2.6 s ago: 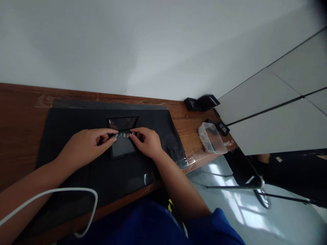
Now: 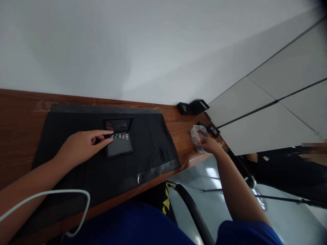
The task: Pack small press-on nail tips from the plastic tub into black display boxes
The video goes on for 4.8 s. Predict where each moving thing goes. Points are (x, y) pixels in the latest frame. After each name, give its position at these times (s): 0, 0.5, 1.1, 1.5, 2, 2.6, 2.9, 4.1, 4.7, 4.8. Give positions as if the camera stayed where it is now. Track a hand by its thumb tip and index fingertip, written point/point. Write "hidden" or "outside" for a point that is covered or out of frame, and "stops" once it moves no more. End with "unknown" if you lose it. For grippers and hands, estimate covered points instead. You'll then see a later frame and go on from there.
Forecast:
silver patterned nail tip: (127, 136) (127, 136) (127, 136) (127, 136) (127, 136) (127, 136) (127, 136) (126, 138) (159, 136) hidden
pale pink nail tip: hidden hidden hidden hidden (207, 138) (125, 143) (116, 147) (105, 135) (108, 137) (109, 138)
left hand: (111, 138)/(111, 134) (111, 139)/(111, 135) (111, 139)/(110, 137) (111, 139)/(111, 137) (111, 139)/(113, 137) (115, 153)/(117, 149) (118, 151)/(120, 147) (106, 130)/(104, 139) (109, 133)/(106, 142) (110, 135)/(107, 143)
right hand: (201, 146)/(199, 146) (204, 140)/(203, 140) (206, 142)/(204, 142) (205, 143)/(202, 140) (207, 139)/(205, 137) (131, 145)/(122, 147) (117, 148)/(110, 150) (123, 140)/(124, 135) (159, 134)/(161, 132) (187, 127)/(187, 125)

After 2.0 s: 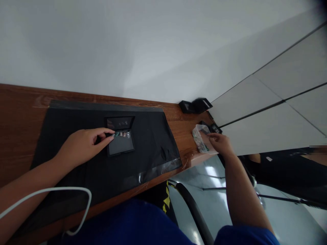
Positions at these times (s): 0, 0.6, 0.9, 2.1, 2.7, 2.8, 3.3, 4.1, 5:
silver patterned nail tip: (128, 134) (128, 134) (128, 134) (127, 136) (161, 134) hidden hidden hidden hidden
pale pink nail tip: (209, 137) (127, 142) (117, 146) (107, 133) (110, 135) (111, 137) (112, 138) (113, 147) (128, 136)
left hand: (112, 137)/(114, 135) (117, 152)/(118, 147) (119, 150)/(121, 146) (107, 128)/(105, 137) (111, 132)/(107, 141) (111, 133)/(108, 142) (110, 133)/(110, 142) (120, 143)/(112, 152) (98, 127)/(86, 148)
right hand: (210, 138)/(207, 136) (132, 145)/(124, 146) (118, 147)/(112, 148) (124, 139)/(125, 133) (162, 132)/(163, 131) (190, 126)/(190, 124) (207, 128)/(207, 127) (110, 154)/(110, 146) (127, 138)/(126, 133)

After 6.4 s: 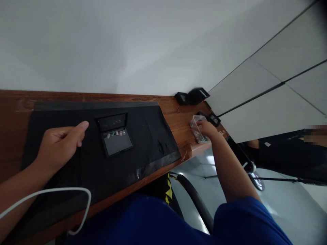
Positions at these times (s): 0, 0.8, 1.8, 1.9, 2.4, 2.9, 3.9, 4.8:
gray glitter nail tip: hidden (194, 120) (109, 141) (108, 140) (112, 146) (110, 146) hidden hidden
left hand: (87, 125)/(74, 146) (100, 136)/(82, 157) (111, 144)/(114, 136) (111, 143)/(113, 136) (114, 147)/(114, 145) (113, 148)/(113, 143) (112, 145)/(112, 148) (111, 148)/(110, 153)
right hand: (195, 128)/(194, 127) (193, 119)/(191, 121) (106, 144)/(109, 144) (111, 140)/(111, 139) (128, 127)/(122, 126) (119, 137)/(114, 138) (117, 146)/(114, 140) (117, 147)/(112, 141)

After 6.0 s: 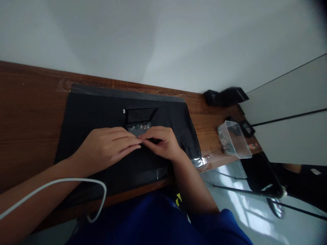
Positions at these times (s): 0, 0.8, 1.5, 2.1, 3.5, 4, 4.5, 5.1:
left hand: (138, 144)/(139, 143) (140, 144)/(140, 141) (134, 134)/(130, 132) (132, 133)/(131, 135) (133, 134)/(135, 139) (133, 135)/(139, 134) (123, 124)/(123, 128) (125, 121)/(123, 103)
right hand: (139, 140)/(136, 142) (137, 142)/(138, 141) (138, 140)/(138, 136) (140, 138)/(138, 137) (137, 140)/(137, 141) (137, 140)/(137, 142) (133, 140)/(134, 140) (139, 140)/(140, 136)

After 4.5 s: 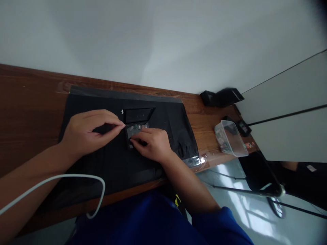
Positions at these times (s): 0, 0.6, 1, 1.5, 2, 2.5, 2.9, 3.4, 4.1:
left hand: (121, 123)/(121, 127) (123, 120)/(121, 104) (125, 122)/(124, 114) (124, 121)/(123, 114) (122, 122)/(122, 116) (124, 123)/(123, 117) (126, 123)/(124, 119) (127, 123)/(125, 119) (127, 124)/(127, 121)
right hand: (131, 139)/(132, 140) (137, 140)/(138, 136) (135, 139)/(134, 135) (211, 122)/(207, 119) (218, 135)/(219, 132) (234, 131)/(234, 132) (238, 129)/(238, 131) (163, 139)/(158, 140) (144, 138)/(141, 139)

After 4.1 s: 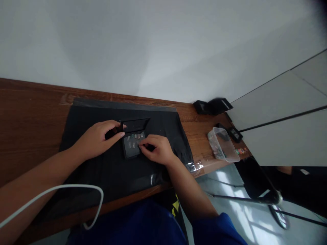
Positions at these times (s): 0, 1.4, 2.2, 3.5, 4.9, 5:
green nail tip: hidden hidden (189, 140) (140, 144) stops
right hand: (141, 146)/(138, 147) (212, 142)/(212, 142) (191, 138)/(187, 135) (138, 144)/(139, 146) (138, 148)/(137, 144) (138, 148)/(137, 144)

